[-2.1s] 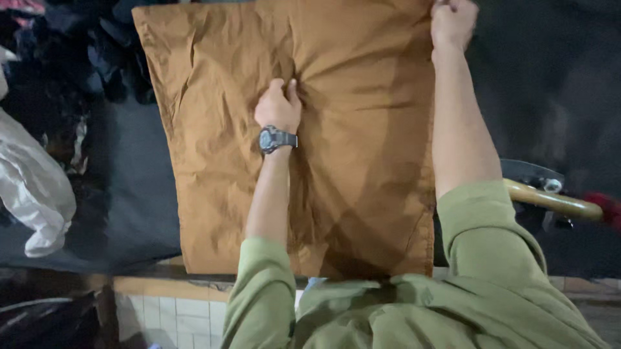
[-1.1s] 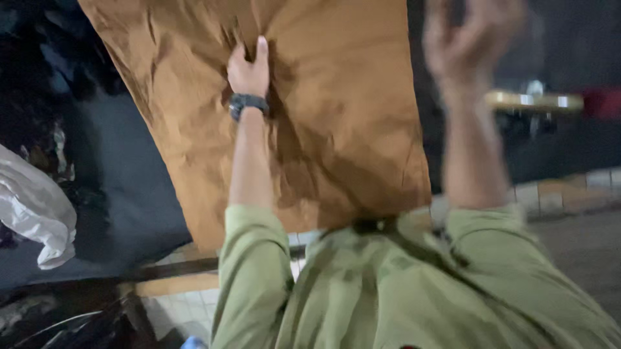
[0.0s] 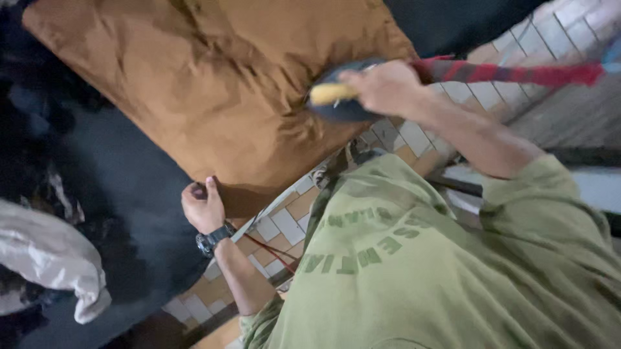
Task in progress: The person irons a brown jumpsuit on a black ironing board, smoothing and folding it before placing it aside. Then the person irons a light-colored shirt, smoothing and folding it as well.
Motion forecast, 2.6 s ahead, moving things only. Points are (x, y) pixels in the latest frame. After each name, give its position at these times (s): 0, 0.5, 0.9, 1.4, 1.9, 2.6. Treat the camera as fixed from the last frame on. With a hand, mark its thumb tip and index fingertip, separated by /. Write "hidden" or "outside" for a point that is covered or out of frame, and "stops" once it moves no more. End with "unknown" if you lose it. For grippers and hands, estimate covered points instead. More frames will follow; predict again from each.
brown jumpsuit: (233, 68) (249, 71) (251, 63) (243, 58) (248, 49) (252, 65)
steam iron with wooden handle: (354, 92) (365, 63) (373, 42) (369, 49) (331, 10) outside
left hand: (209, 182)/(199, 188) (233, 207)/(235, 209) (240, 207)/(235, 212) (250, 44)/(240, 52) outside outside

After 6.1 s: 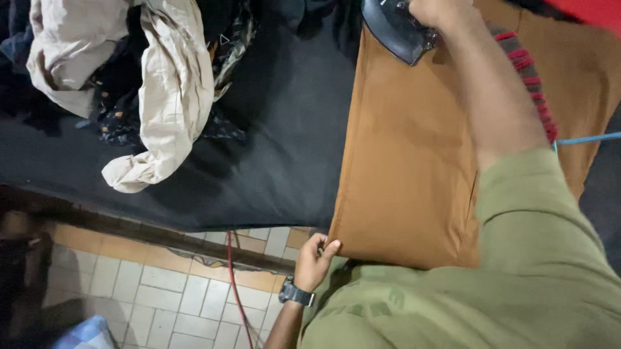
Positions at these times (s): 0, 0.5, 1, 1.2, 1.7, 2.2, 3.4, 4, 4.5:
brown jumpsuit: (466, 126) (476, 137) (463, 129) (460, 134) (461, 135) (465, 139) (447, 175) (425, 171) (435, 145)
steam iron with wooden handle: hidden (389, 117) (402, 25) (390, 55) (359, 178) (373, 115) (392, 246) (473, 300) (607, 265)
left hand: (338, 241)/(329, 248) (345, 241)/(341, 237) (336, 247)/(331, 244) (335, 249)/(331, 245) (339, 249)/(335, 248) (333, 248)/(326, 245) (306, 248)/(293, 251) (287, 225)/(277, 231) (290, 216)/(286, 209)

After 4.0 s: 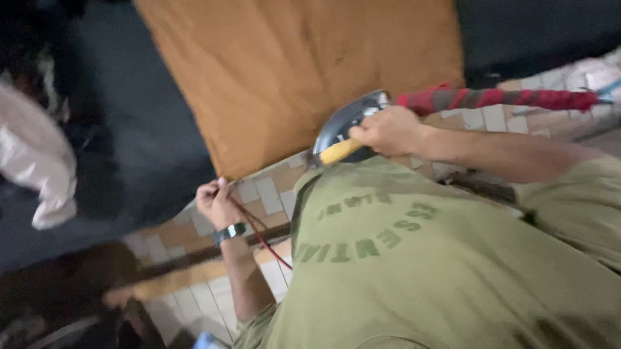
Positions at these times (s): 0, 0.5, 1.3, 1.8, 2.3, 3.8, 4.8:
brown jumpsuit: (310, 48) (296, 15) (313, 28) (317, 97) (298, 15) (279, 47) (296, 46)
steam iron with wooden handle: (354, 131) outside outside outside outside outside hidden
left hand: (223, 181)/(215, 190) (219, 172)/(213, 169) (198, 176)/(205, 177) (125, 222)/(123, 219) outside (163, 131)/(165, 135) (196, 130)/(200, 131)
right hand: (369, 139)/(366, 138) outside (485, 80)/(482, 82) (532, 31)/(526, 35) unknown

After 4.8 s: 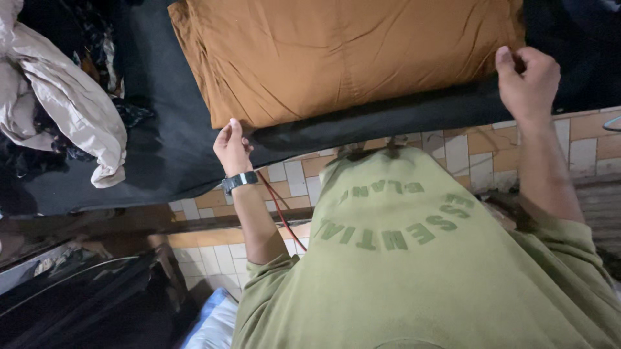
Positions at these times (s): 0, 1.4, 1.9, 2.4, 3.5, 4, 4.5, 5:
brown jumpsuit: (344, 44) (342, 21) (359, 25) (359, 25) (349, 36) (341, 60) (338, 37) (349, 22)
steam iron with wooden handle: hidden hidden (581, 45) outside (470, 52) outside outside (492, 51)
left hand: (234, 121)/(239, 122) (222, 94)/(214, 93) outside outside outside outside outside outside

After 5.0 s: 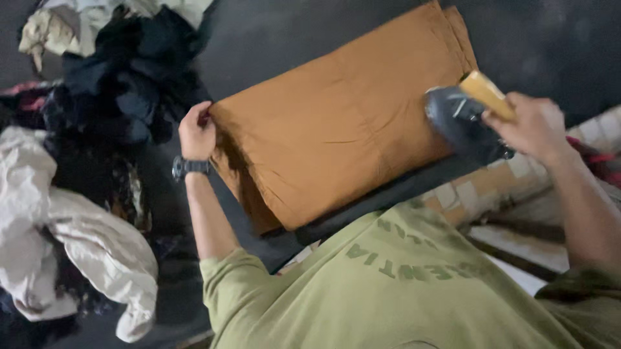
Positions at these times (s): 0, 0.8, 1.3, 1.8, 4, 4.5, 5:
brown jumpsuit: (340, 116) (345, 120) (330, 115) (325, 112) (366, 122) (362, 111) (356, 121)
steam iron with wooden handle: (471, 118) (350, 100) (367, 124) (358, 91) hidden (304, 206) (260, 123)
left hand: (207, 120)/(207, 102) (212, 115)/(215, 102) (221, 117)/(218, 97) (211, 106)/(215, 92) (299, 213)/(301, 217) (259, 223)/(256, 225) (264, 223)/(266, 224)
right hand: (481, 116)/(500, 110) (357, 95)/(359, 78) (382, 116)/(384, 101) (369, 82)/(381, 68) unknown

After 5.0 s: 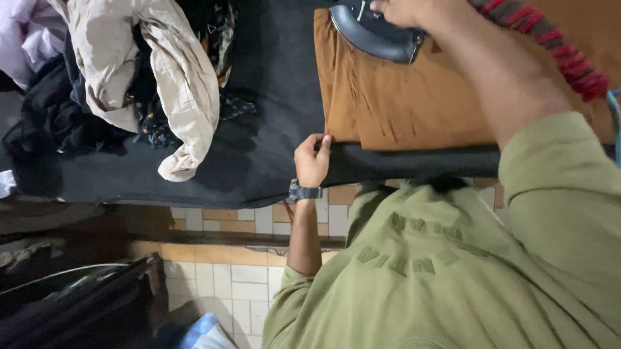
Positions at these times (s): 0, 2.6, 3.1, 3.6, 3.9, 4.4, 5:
brown jumpsuit: (466, 78) (468, 65) (483, 27) outside (489, 53) (474, 66) (482, 61)
steam iron with wooden handle: (378, 27) outside outside outside outside hidden hidden
left hand: (327, 136)/(326, 139) (352, 146)/(351, 151) (495, 138)/(451, 87) (417, 59)/(448, 23) (394, 129)/(422, 102) (307, 108)/(299, 105) (309, 117)/(302, 116)
right hand: (369, 2)/outside (606, 57)/outside unknown

